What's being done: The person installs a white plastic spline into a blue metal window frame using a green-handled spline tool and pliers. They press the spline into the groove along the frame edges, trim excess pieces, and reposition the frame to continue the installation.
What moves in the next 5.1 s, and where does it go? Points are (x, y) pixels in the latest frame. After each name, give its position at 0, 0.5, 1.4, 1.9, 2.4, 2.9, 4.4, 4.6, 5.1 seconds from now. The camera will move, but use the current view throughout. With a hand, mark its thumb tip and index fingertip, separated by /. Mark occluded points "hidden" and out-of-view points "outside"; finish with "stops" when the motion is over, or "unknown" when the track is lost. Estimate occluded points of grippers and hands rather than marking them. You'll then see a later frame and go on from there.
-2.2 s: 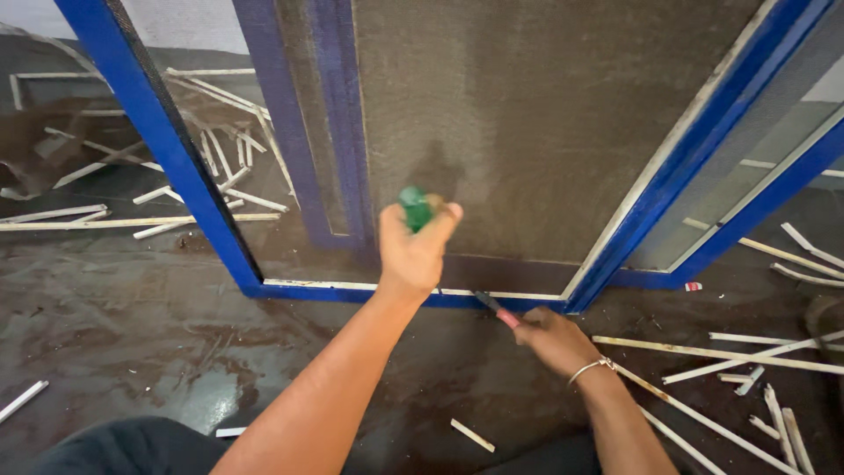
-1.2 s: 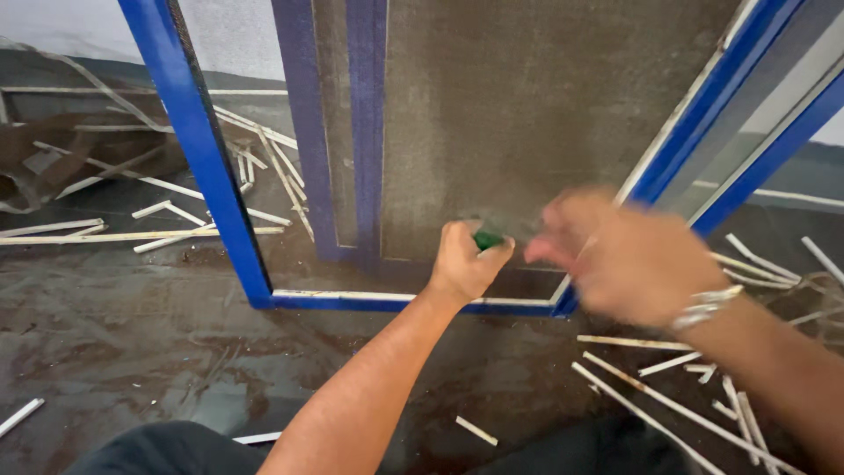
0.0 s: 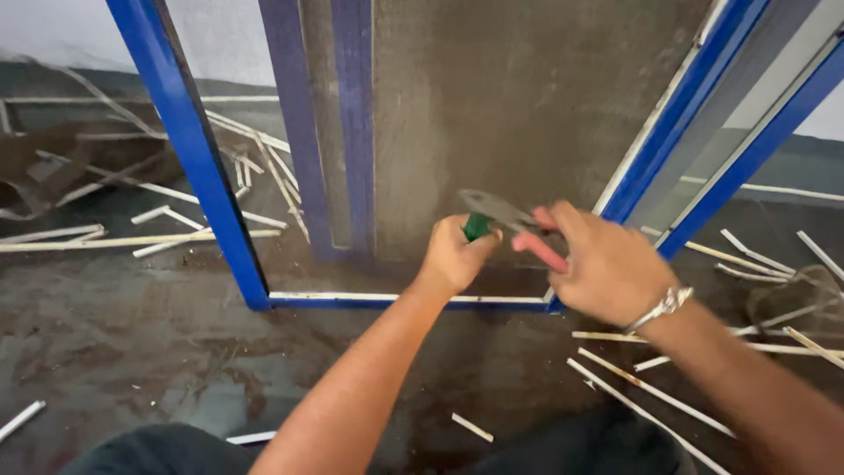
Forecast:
green-handled screwdriver: (475, 231) (460, 236) (467, 254) (472, 270) (467, 239) (462, 221) (453, 378) (450, 381) (483, 311)
red-handled pliers: (525, 231) (545, 361) stops
left hand: (496, 236)/(488, 244) (409, 312)/(400, 280) (413, 308)/(402, 293) (418, 319)/(415, 269) (423, 310)/(424, 232) (426, 302)/(424, 227) (424, 290)/(429, 221) (422, 284)/(428, 219) (426, 285)/(428, 214)
right hand: (567, 278)/(560, 238) (539, 306)/(549, 273) (463, 226)/(484, 203) (467, 251)/(487, 229) (462, 201)/(482, 180) (457, 176)/(474, 157) (460, 418)/(461, 397) (447, 422)/(451, 401) (505, 359)/(507, 323)

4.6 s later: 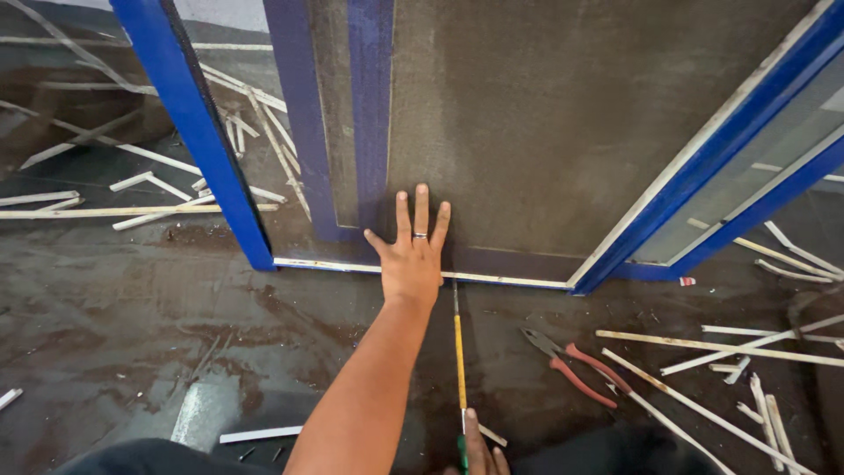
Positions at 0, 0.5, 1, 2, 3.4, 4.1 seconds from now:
green-handled screwdriver: (460, 376) (507, 315) (451, 377) (491, 371) (487, 378) (487, 378)
blue window frame with mesh: (448, 142) (442, 132) (439, 130) (432, 121) (446, 144) (495, 176)
left hand: (434, 272)/(446, 200) (439, 273)/(445, 194) (436, 273)/(444, 200) (311, 279)/(276, 264) (303, 278)/(272, 270) (318, 272)/(272, 281)
right hand: (457, 421)/(463, 400) (532, 373)/(535, 330) (432, 431)/(430, 416) (480, 447)/(506, 373) (562, 306)/(586, 281) (565, 306)/(569, 291)

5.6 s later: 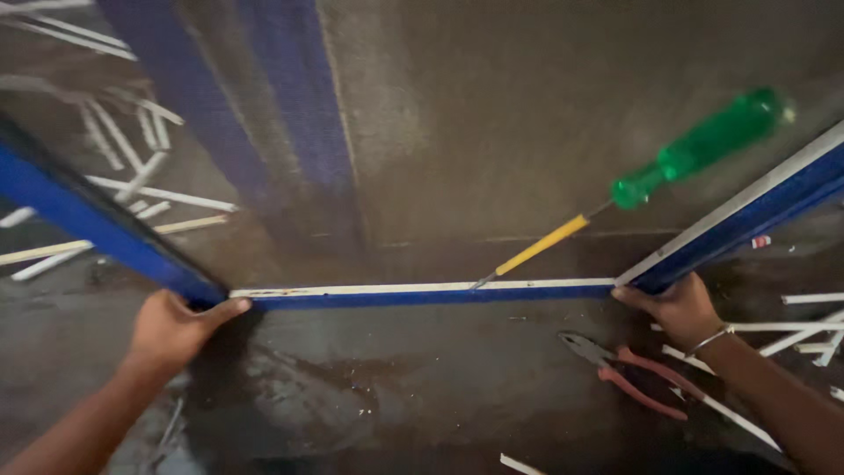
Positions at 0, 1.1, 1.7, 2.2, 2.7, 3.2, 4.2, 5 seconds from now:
green-handled screwdriver: (613, 205) (619, 324) (629, 286) (619, 258) (519, 244) (580, 373) (612, 302) (575, 271)
blue window frame with mesh: (422, 145) (445, 98) (449, 104) (454, 108) (463, 98) (477, 93) (441, 97) (446, 81)
left hand: (256, 298)/(224, 299) (256, 299)/(214, 275) (258, 297)/(213, 283) (260, 297)/(217, 283) (264, 300)/(222, 291) (270, 298)/(229, 293) (265, 302)/(223, 293) (263, 299)/(222, 289)
right hand: (617, 295)/(626, 282) (648, 266)/(677, 247) (677, 314)/(637, 271) (674, 276)/(647, 258) (513, 277)/(524, 262) (593, 393)/(606, 374) (618, 323)/(606, 301) (581, 279)/(580, 267)

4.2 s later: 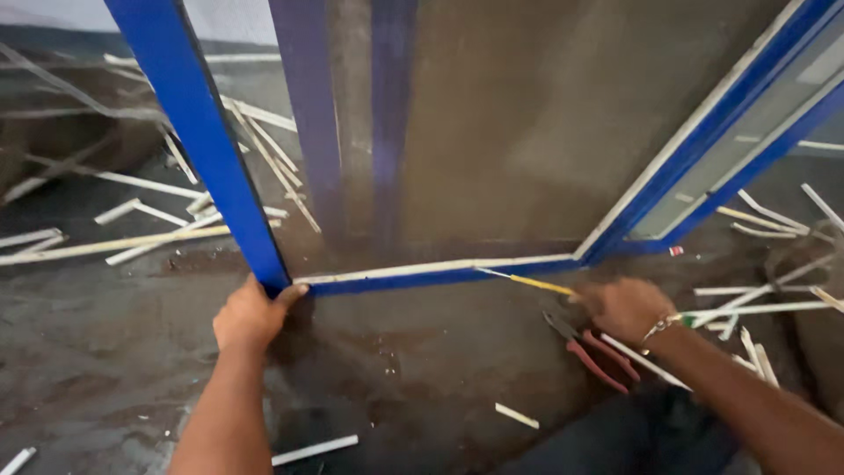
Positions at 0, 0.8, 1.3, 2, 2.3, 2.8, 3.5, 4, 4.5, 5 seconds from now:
green-handled screwdriver: (574, 293) (546, 270) (564, 275) (567, 274) (569, 264) (568, 262) (532, 269) (514, 271) (506, 269) (499, 275)
blue window frame with mesh: (448, 139) (450, 129) (447, 134) (454, 127) (451, 129) (448, 135) (444, 137) (449, 137) (453, 130) (458, 122)
right hand: (578, 307)/(569, 294) (550, 274)/(549, 267) (583, 290)/(583, 271) (590, 288)/(582, 266) (605, 280)/(585, 251) (591, 280)/(575, 262) (558, 289)/(543, 262) (536, 287)/(522, 265) (521, 278)/(527, 263) (518, 286)/(522, 266)

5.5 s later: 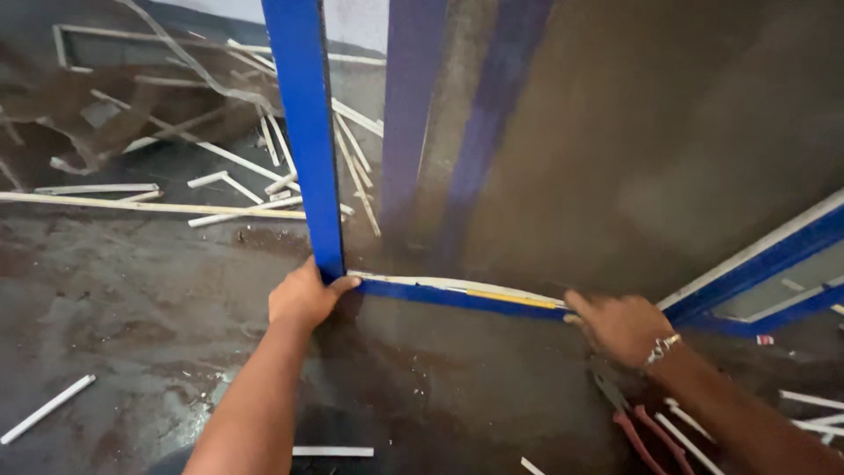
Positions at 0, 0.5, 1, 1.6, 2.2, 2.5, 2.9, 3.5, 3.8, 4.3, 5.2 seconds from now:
green-handled screwdriver: (551, 305) (538, 301) (526, 313) (510, 303) (428, 241) (485, 270) (549, 317) (448, 374) (448, 374) (448, 374) (539, 375)
blue window frame with mesh: (547, 156) (544, 150) (539, 154) (539, 153) (549, 145) (560, 147) (569, 149) (564, 150) (563, 154) (563, 161) (572, 155)
short white spline piece: hidden hidden hidden hidden (396, 273) (396, 273) (396, 273) (394, 274) hidden hidden (371, 321)
right hand: (576, 327)/(580, 311) (558, 324)/(561, 303) (548, 335)/(551, 317) (533, 323)/(533, 303) (486, 253)/(493, 251) (540, 292)/(536, 283) (621, 342)/(601, 315) (397, 267)/(416, 278) (393, 274)/(402, 277) (386, 279)/(396, 284) (569, 386)/(566, 349)

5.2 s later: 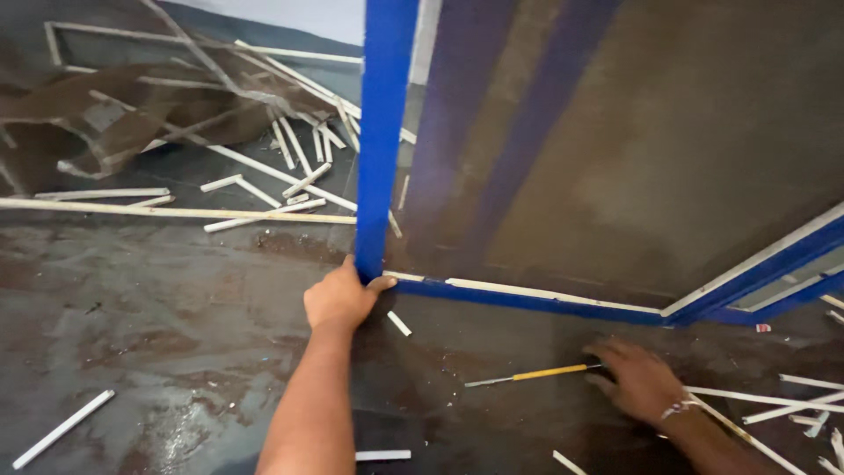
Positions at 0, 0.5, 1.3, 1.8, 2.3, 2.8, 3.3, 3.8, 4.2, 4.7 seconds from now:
green-handled screwdriver: (567, 369) (556, 371) (556, 371) (556, 371) (556, 371) (534, 370) (506, 270) (392, 248) (392, 232) (425, 229)
red-handled pliers: (653, 407) (653, 407) (653, 407) (653, 407) (646, 401) (697, 343) (690, 342) (655, 342) stops
blue window frame with mesh: (587, 156) (575, 164) (572, 157) (553, 163) (572, 160) (563, 159) stops
long white spline strip: (521, 290) (531, 291) (695, 332) outside outside outside hidden hidden hidden hidden
left hand: (395, 280)/(357, 271) (392, 280)/(355, 263) (393, 277)/(355, 260) (399, 276)/(356, 258) (399, 291)/(346, 267) (592, 380)/(573, 347) (498, 271)/(500, 260) (398, 205)/(380, 242) (416, 207)/(393, 241) (450, 221)/(421, 242)
right hand: (588, 379)/(582, 344) (460, 289)/(451, 277) (758, 335)/(760, 330) (768, 335)/(710, 326) (637, 414)/(657, 388) (677, 361)/(663, 340) (672, 349)/(655, 331) (652, 356)/(633, 346) (646, 358)/(629, 342) (637, 350)/(623, 337)

